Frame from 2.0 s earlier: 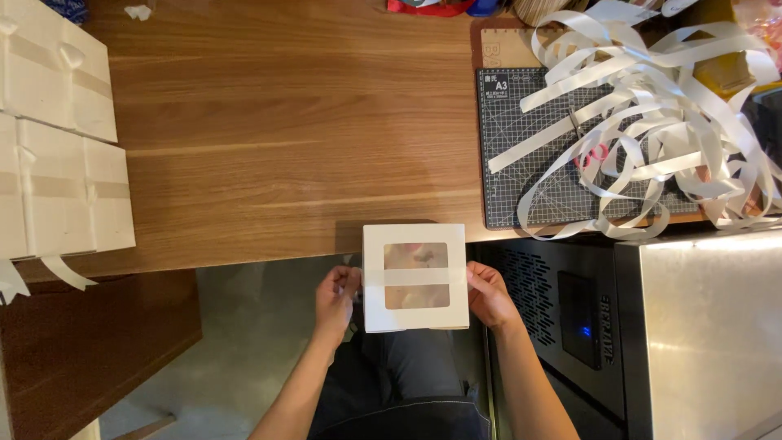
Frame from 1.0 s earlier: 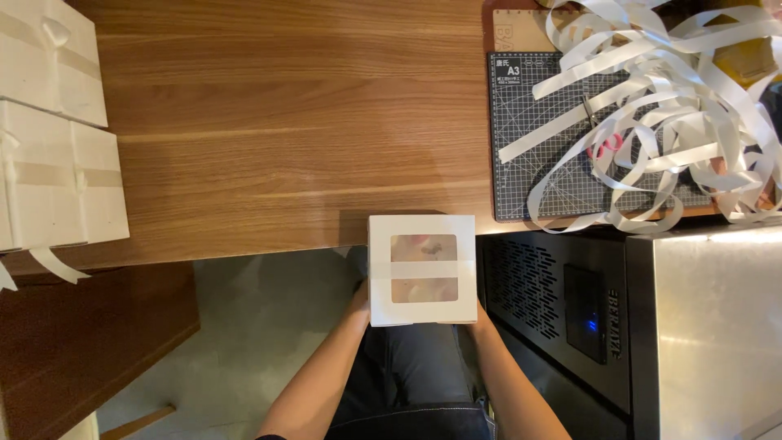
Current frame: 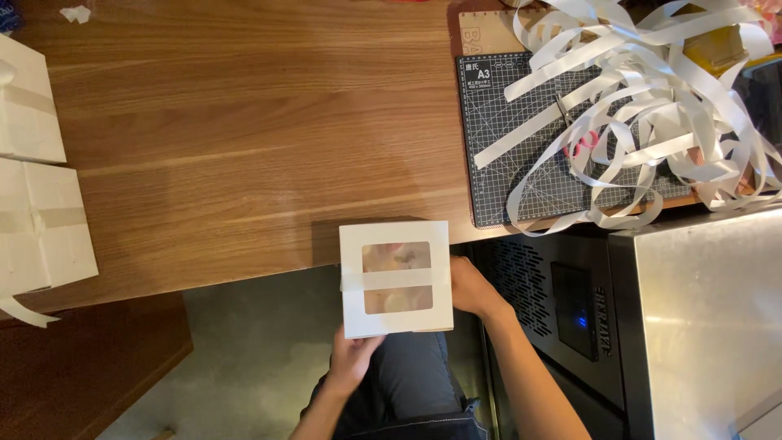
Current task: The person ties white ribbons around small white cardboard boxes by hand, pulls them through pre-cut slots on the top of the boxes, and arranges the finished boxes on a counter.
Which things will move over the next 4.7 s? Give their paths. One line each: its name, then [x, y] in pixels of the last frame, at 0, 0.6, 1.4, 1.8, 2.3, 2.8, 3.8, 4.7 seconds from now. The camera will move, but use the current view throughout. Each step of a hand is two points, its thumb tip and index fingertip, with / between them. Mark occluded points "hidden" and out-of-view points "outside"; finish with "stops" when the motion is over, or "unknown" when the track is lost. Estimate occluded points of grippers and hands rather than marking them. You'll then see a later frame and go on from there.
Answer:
small white windowed cardboard box: [396, 277] [384, 284] [384, 224] [369, 223] [354, 249] [354, 249] [323, 199] [330, 182]
length of white ribbon: [396, 279] [383, 283] [386, 218] [368, 220] [367, 249] hidden [172, 309] hidden
left hand: [380, 331]/[378, 313] [352, 316]/[354, 295] [341, 238]/[343, 231] [331, 234]/[323, 237] [277, 280]/[258, 300] unknown
right hand: [426, 286]/[419, 267] [461, 291]/[461, 292] [414, 173]/[421, 165] [408, 178]/[418, 166] [407, 177]/[453, 163] unknown

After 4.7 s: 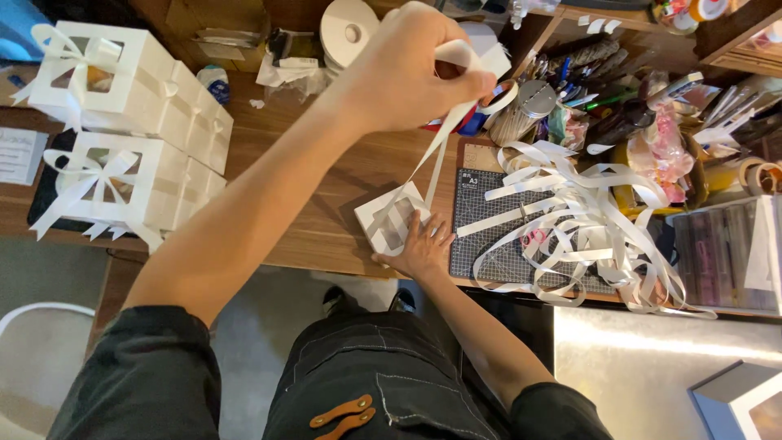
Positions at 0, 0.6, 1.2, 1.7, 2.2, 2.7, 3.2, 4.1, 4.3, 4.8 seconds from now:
length of white ribbon: [431, 153] [409, 210] [403, 219] [417, 215] [412, 216] [407, 216] [402, 207] [400, 228] [401, 232] [403, 237]
left hand: [488, 81]/[464, 80] [203, 221]/[256, 235] [387, 219]/[379, 210] [407, 207]/[398, 199] [397, 222]/[403, 212] [398, 224]/[396, 216] [393, 225]/[394, 221] [387, 231]/[385, 215] [389, 232]/[382, 218] [401, 215]/[396, 206]
right hand: [374, 259]/[419, 211] [481, 164]/[468, 164] [425, 218]/[435, 196] [434, 210]/[442, 202] [426, 199]/[435, 190] [410, 198]/[415, 188] [415, 206]/[418, 189] [399, 252]/[408, 250] [403, 257]/[411, 256] [406, 276]/[410, 288]

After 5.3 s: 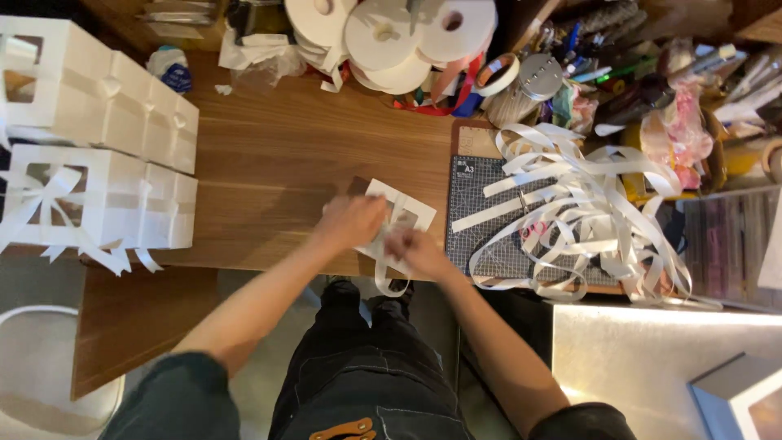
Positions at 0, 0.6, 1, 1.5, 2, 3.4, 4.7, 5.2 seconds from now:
small white windowed cardboard box: [395, 224] [365, 232] [354, 223] [362, 227] [386, 239] stops
length of white ribbon: [392, 225] [366, 213] [366, 205] [377, 218] [380, 233] [389, 236] [396, 218] [396, 220]
left hand: [385, 214]/[378, 209] [382, 238]/[374, 219] [358, 226]/[358, 218] [371, 225]/[364, 218] [336, 241]/[326, 243] [361, 232]/[352, 234] [388, 220]/[392, 207] [391, 225]/[395, 207]
right hand: [389, 240]/[390, 252] [354, 169]/[361, 184] [362, 139]/[359, 150] [391, 227]/[386, 214] [428, 234]/[431, 229] [417, 238]/[426, 252] [404, 214]/[400, 201] [400, 221]/[393, 229]

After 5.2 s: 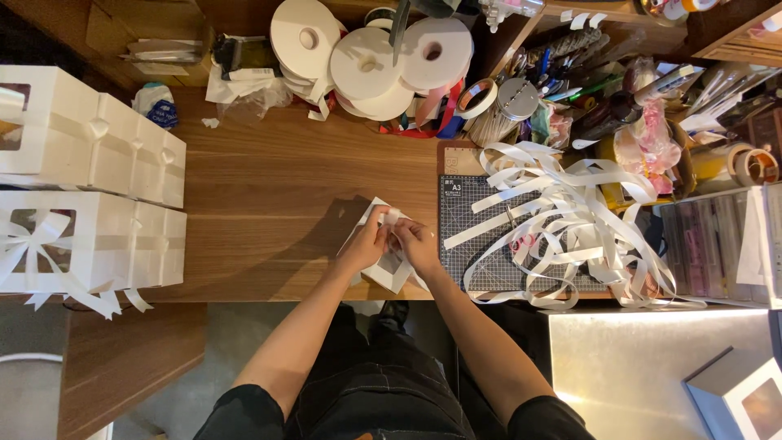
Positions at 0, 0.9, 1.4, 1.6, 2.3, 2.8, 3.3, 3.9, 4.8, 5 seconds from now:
small white windowed cardboard box: [390, 246] [390, 246] [390, 246] [390, 246] [387, 228] [384, 233] [390, 238] stops
length of white ribbon: [391, 224] [382, 229] [383, 238] [383, 233] [384, 227] [385, 232] [387, 240] [390, 243] [397, 240] [397, 239]
left hand: [386, 229]/[389, 212] [385, 217]/[366, 212] [347, 216]/[330, 213] [358, 234]/[332, 223] [366, 195]/[364, 192] [353, 256]/[330, 239] [374, 258]/[359, 235] [394, 242]/[382, 240] [371, 225]/[367, 219] [366, 225]/[355, 219]
right hand: [394, 224]/[388, 232] [390, 244]/[391, 236] [420, 262]/[415, 253] [398, 282]/[407, 264] [383, 236]/[390, 227] [392, 240]/[413, 221] [403, 257]/[414, 256] [393, 312]/[403, 310] [424, 218]/[430, 212] [437, 219]/[446, 215]

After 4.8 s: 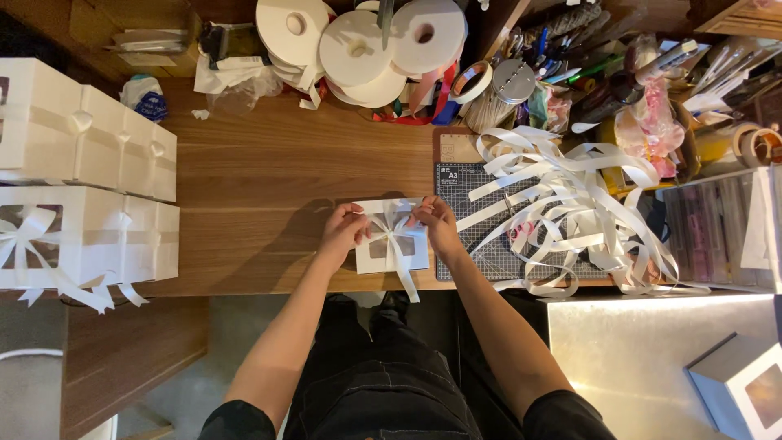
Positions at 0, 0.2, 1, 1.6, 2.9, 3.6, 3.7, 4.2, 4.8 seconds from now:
small white windowed cardboard box: [391, 236] [391, 236] [391, 236] [382, 229] [370, 219] stops
length of white ribbon: [391, 233] [391, 233] [378, 236] [375, 229] [368, 216] [372, 219] [375, 217] [374, 215] [369, 222]
pink-handled scissors: [516, 221] [516, 221] [516, 221] [516, 221] [507, 218] [518, 215] [516, 210] [501, 211] [486, 218]
tangled pile of white ribbons: [563, 208] [563, 208] [563, 208] [563, 208] [563, 208] [573, 207] [574, 204] [580, 203] [545, 214]
left hand: [363, 219]/[360, 212] [359, 219]/[348, 213] [345, 237]/[338, 230] [371, 282]/[365, 286] [343, 252]/[323, 248] [333, 260]/[333, 259] [330, 262]/[330, 259] [336, 261]/[323, 254] [348, 246]/[329, 234]
right hand: [418, 210]/[423, 204] [431, 212]/[440, 208] [380, 238]/[390, 220] [375, 222]/[383, 218] [509, 222]/[521, 214] [513, 219]/[534, 212] [515, 220]/[528, 216] [546, 209]/[549, 207] [485, 236]/[502, 235]

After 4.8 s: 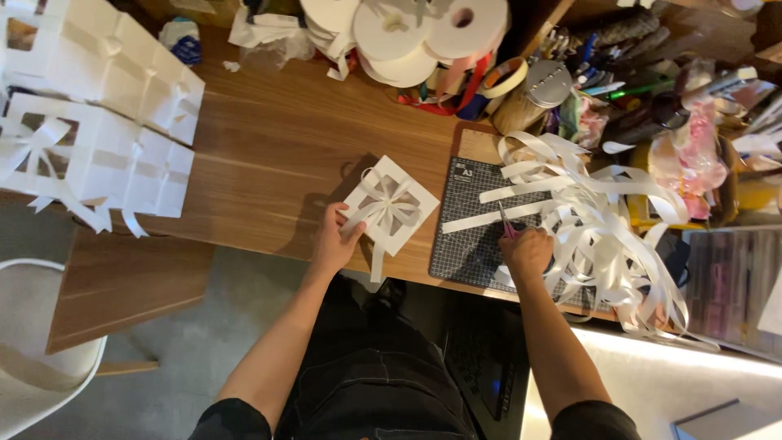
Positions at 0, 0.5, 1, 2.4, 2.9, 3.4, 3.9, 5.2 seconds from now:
length of white ribbon: [387, 204] [377, 202] [367, 197] [385, 201] [382, 217] [370, 212] [372, 213] [365, 210]
pink-handled scissors: [506, 224] [440, 207] [331, 225] [404, 187] [392, 223] [346, 268] [348, 267] [374, 164]
left hand: [363, 224]/[347, 209] [314, 233]/[313, 226] [309, 233]/[306, 231] [380, 244]/[362, 241] [339, 267]/[336, 261] [332, 283]/[328, 282] [335, 287]/[331, 287] [215, 406]/[238, 423]
right hand: [501, 241]/[519, 243] [435, 230]/[451, 206] [346, 237]/[339, 210] [402, 200]/[418, 178] [401, 238]/[406, 214] [366, 272]/[350, 241] [368, 259]/[354, 246] [366, 176]/[371, 175]

